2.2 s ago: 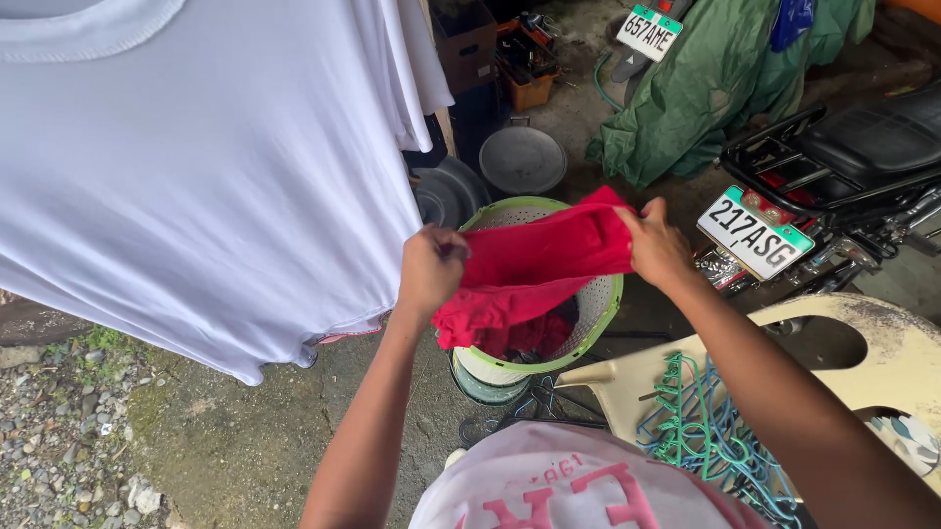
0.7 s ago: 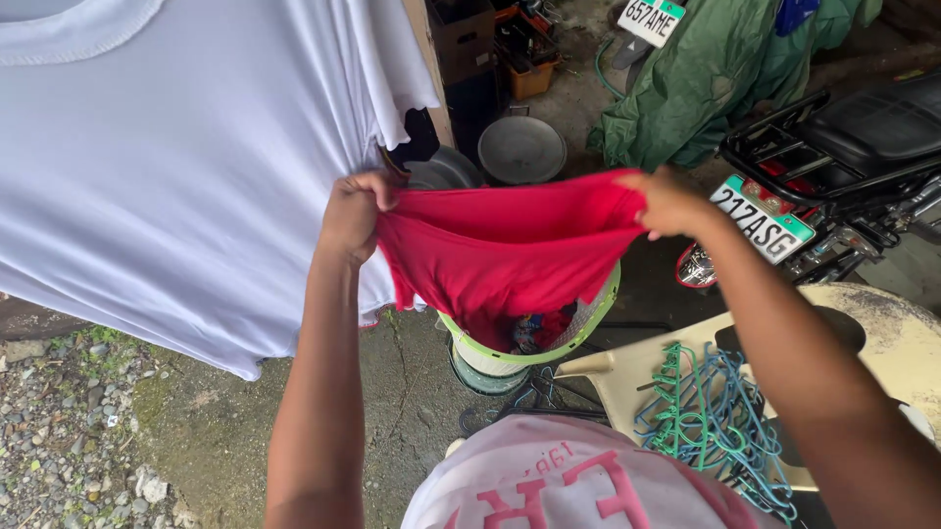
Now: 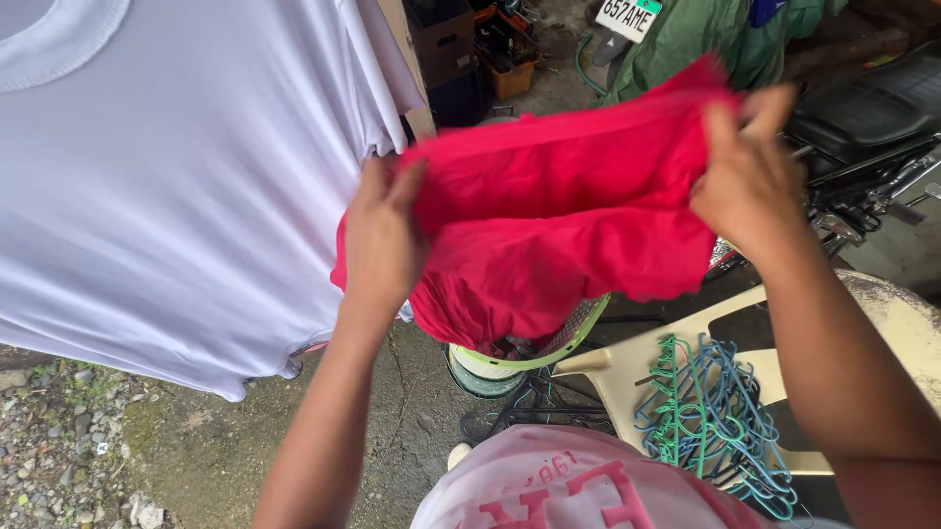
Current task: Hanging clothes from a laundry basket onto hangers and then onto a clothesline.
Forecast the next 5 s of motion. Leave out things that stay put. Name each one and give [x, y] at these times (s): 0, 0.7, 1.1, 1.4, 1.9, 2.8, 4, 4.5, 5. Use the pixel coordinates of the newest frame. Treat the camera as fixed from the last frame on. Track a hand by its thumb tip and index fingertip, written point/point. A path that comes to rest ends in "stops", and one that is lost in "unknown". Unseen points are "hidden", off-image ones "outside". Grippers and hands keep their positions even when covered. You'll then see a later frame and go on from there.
red T-shirt: [544, 220] [543, 295] [577, 350] [612, 355] [623, 325] [616, 310] stops
light blue plastic hanger: hidden hidden hidden hidden hidden hidden hidden [823, 370] [794, 406]
green hanger with clips: [673, 404] [673, 404] [673, 404] [673, 404] [673, 404] [642, 426] [654, 404] [691, 411] [548, 408]
tangled bunch of blue hangers: [731, 419] [731, 419] [731, 419] [731, 419] [816, 370] [794, 356] [756, 391] [761, 374] [719, 420]
left hand: [392, 217]/[408, 163] [473, 270]/[509, 239] [606, 384]/[631, 369] [644, 380]/[668, 358] [659, 359]/[676, 332] [648, 346]/[660, 323] stops
right hand: [714, 176]/[717, 118] [632, 268]/[606, 240] [622, 387]/[620, 355] [675, 411]/[675, 382] [736, 424]/[735, 426] [751, 383]/[755, 377] [742, 381]/[735, 370] [778, 369]/[776, 359] [744, 389]/[744, 389]

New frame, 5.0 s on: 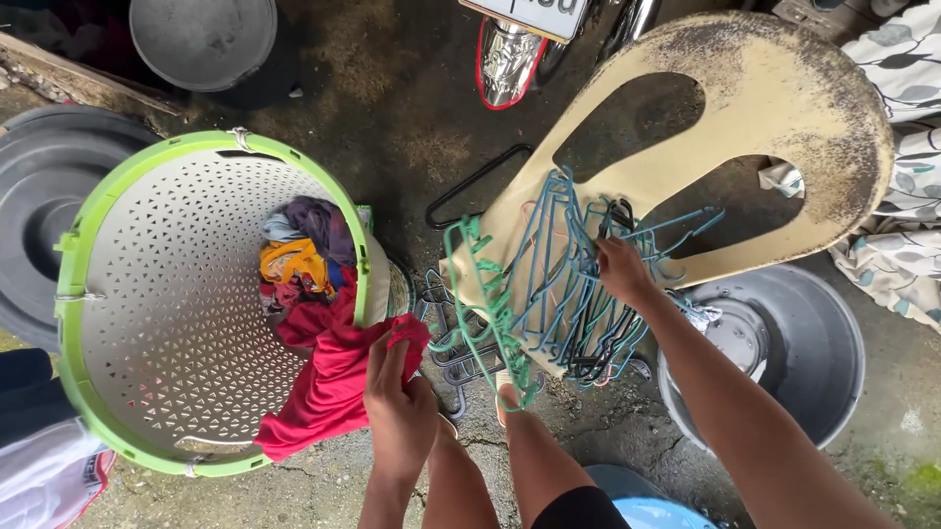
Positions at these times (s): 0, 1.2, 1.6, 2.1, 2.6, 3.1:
red T-shirt: [335, 375] [345, 402] outside outside outside outside
light blue plastic hanger: [654, 247] [702, 270] [375, 513] hidden outside hidden
left hand: [406, 380]/[407, 335] [334, 435]/[335, 392] outside/[96, 516] unknown
right hand: [599, 255]/[600, 253] [717, 279]/[725, 293] [419, 527]/[420, 493] unknown

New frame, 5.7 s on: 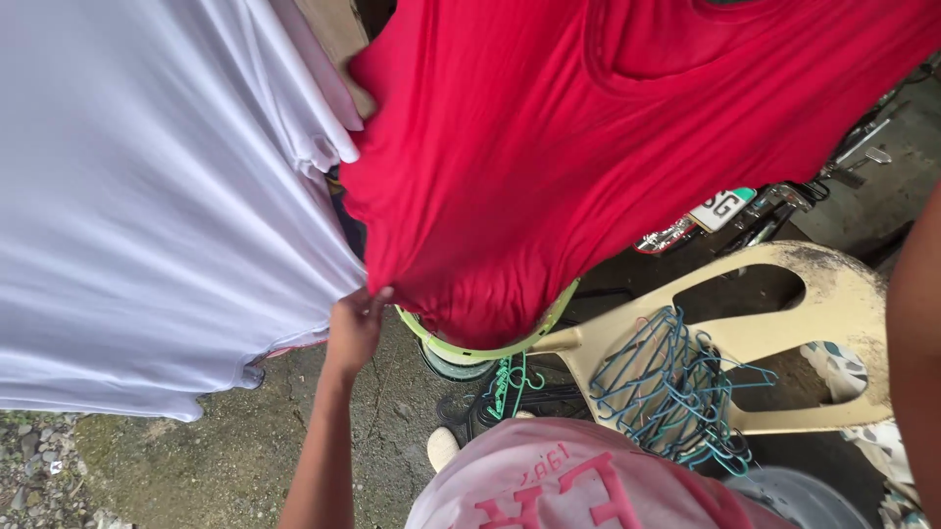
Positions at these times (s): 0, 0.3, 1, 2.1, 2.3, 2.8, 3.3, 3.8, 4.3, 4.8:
red T-shirt: [588, 147] [562, 150] [453, 163] [230, 175] [181, 172] [226, 186] [278, 264] stops
left hand: [383, 290]/[381, 291] [428, 258]/[377, 203] [292, 263]/[256, 226] [52, 257]/[50, 267] outside outside [362, 254]/[353, 221] [578, 343]/[575, 296] [642, 357]/[663, 317] [627, 344]/[653, 309]

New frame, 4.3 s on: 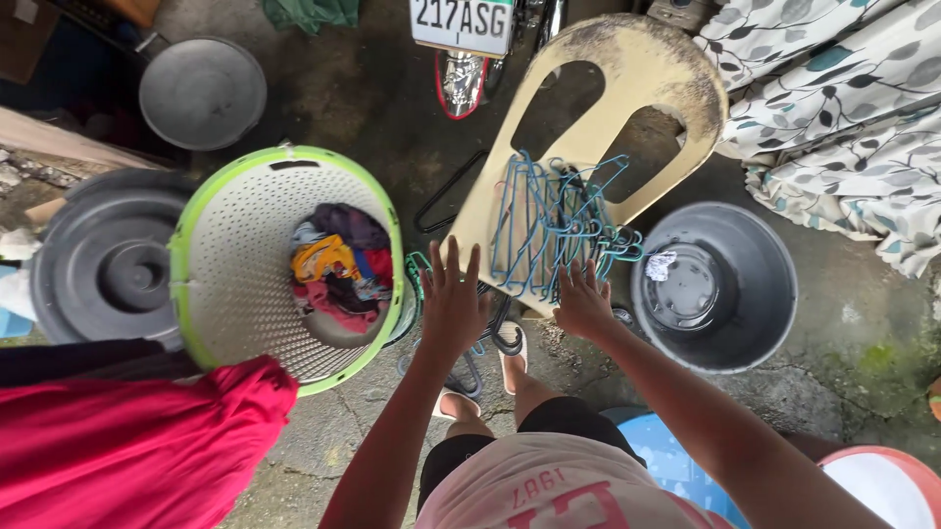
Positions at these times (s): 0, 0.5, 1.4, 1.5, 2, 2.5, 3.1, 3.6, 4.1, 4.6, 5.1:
green hanger with clips: [416, 279] [416, 279] [416, 279] [416, 279] [416, 279] [441, 296] [449, 314] [436, 324] [469, 281] [389, 262] [285, 347]
left hand: [487, 298]/[476, 247] [474, 284]/[469, 236] [457, 361]/[445, 342] [458, 354]/[448, 339] [448, 311]/[443, 294] [436, 306]/[427, 291] [432, 342]/[416, 330] [450, 325]/[438, 318] [450, 274]/[452, 273] [431, 273]/[417, 262] [324, 355]/[320, 334]
right hand: [557, 314]/[563, 265] [547, 280]/[545, 233] [479, 344]/[484, 318] [477, 340]/[480, 320] [440, 303]/[444, 286] [446, 283]/[450, 284] [469, 317]/[466, 316] [479, 327]/[477, 316] [569, 269]/[588, 235] [470, 220]/[465, 208] [331, 279]/[319, 271]

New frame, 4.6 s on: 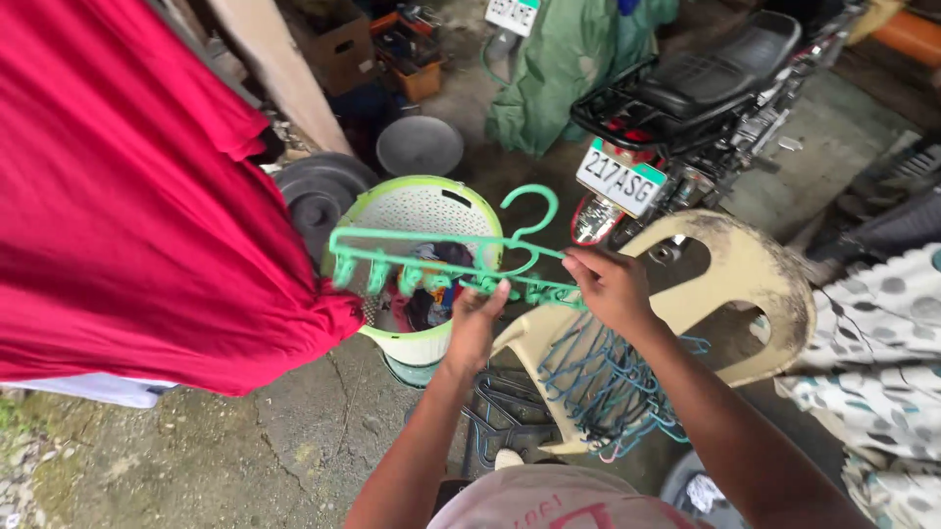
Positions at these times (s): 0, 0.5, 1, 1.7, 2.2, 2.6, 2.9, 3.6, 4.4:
green hanger with clips: [485, 264] [382, 266] [323, 257] [273, 235] outside outside outside outside outside
left hand: [508, 294]/[502, 283] [400, 290]/[405, 278] [322, 291]/[326, 277] [256, 313]/[246, 298] outside outside outside [207, 246]/[177, 204] [381, 301]/[381, 294]
right hand: [567, 260]/[568, 251] [451, 231]/[449, 221] [369, 224]/[368, 215] [307, 197]/[296, 189] outside outside outside [296, 152]/[282, 140] [457, 317]/[457, 316]

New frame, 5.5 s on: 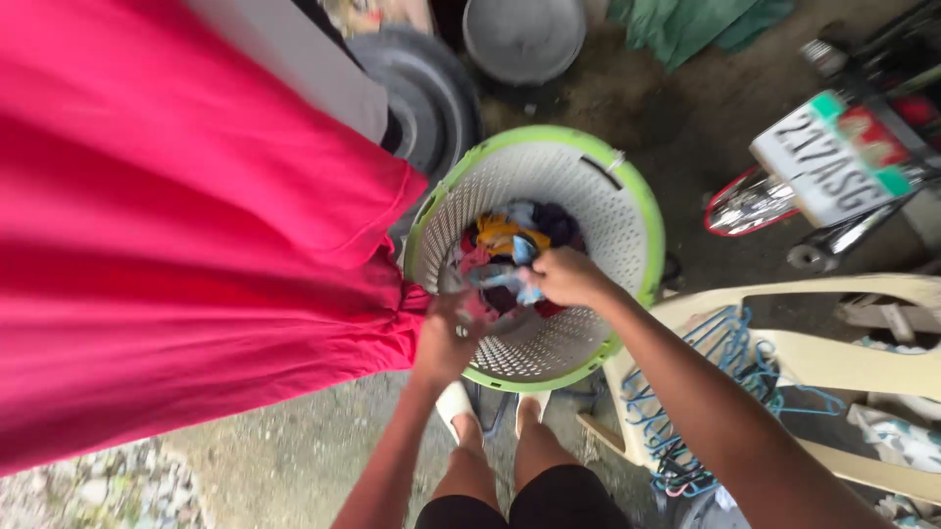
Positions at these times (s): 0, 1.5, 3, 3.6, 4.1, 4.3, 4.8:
small blue cartoon-print garment: [507, 276] [627, 297] outside outside outside outside [178, 518]
left hand: [481, 322]/[473, 305] [352, 305]/[366, 341] outside outside outside unknown
right hand: [520, 280]/[543, 286] [833, 206]/[787, 211] outside outside unknown

